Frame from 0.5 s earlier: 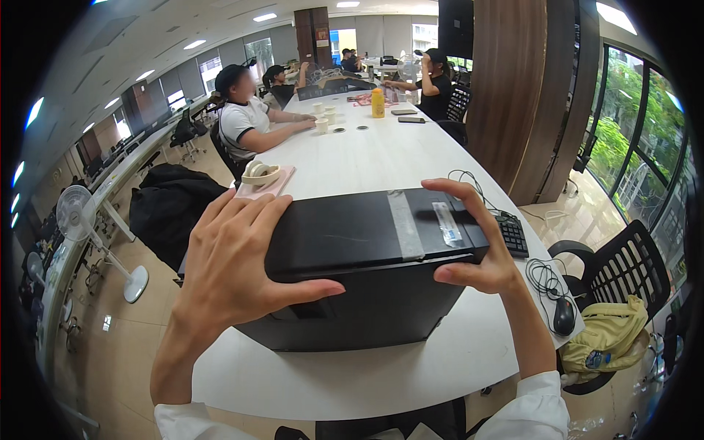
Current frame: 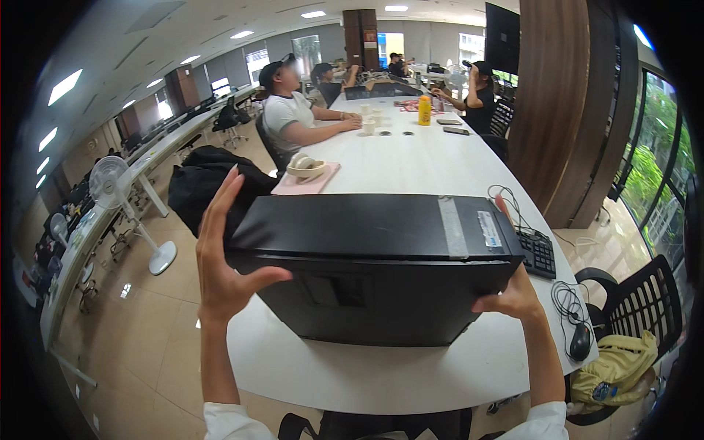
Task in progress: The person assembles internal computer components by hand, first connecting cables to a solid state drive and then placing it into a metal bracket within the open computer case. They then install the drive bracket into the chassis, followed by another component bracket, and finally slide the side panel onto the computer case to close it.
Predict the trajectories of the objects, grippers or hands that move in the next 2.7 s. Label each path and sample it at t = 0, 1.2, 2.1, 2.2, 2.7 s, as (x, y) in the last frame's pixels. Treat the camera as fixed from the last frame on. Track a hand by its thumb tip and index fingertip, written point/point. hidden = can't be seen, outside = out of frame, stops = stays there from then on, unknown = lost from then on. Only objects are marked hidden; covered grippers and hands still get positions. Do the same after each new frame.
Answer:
left hand: (303, 283)/(249, 184) (240, 274)/(254, 248) (235, 279)/(252, 250) (237, 284)/(252, 253) (224, 280)/(236, 250)
right hand: (465, 313)/(489, 209) (445, 332)/(456, 264) (440, 337)/(449, 271) (439, 344)/(446, 277) (436, 348)/(447, 274)

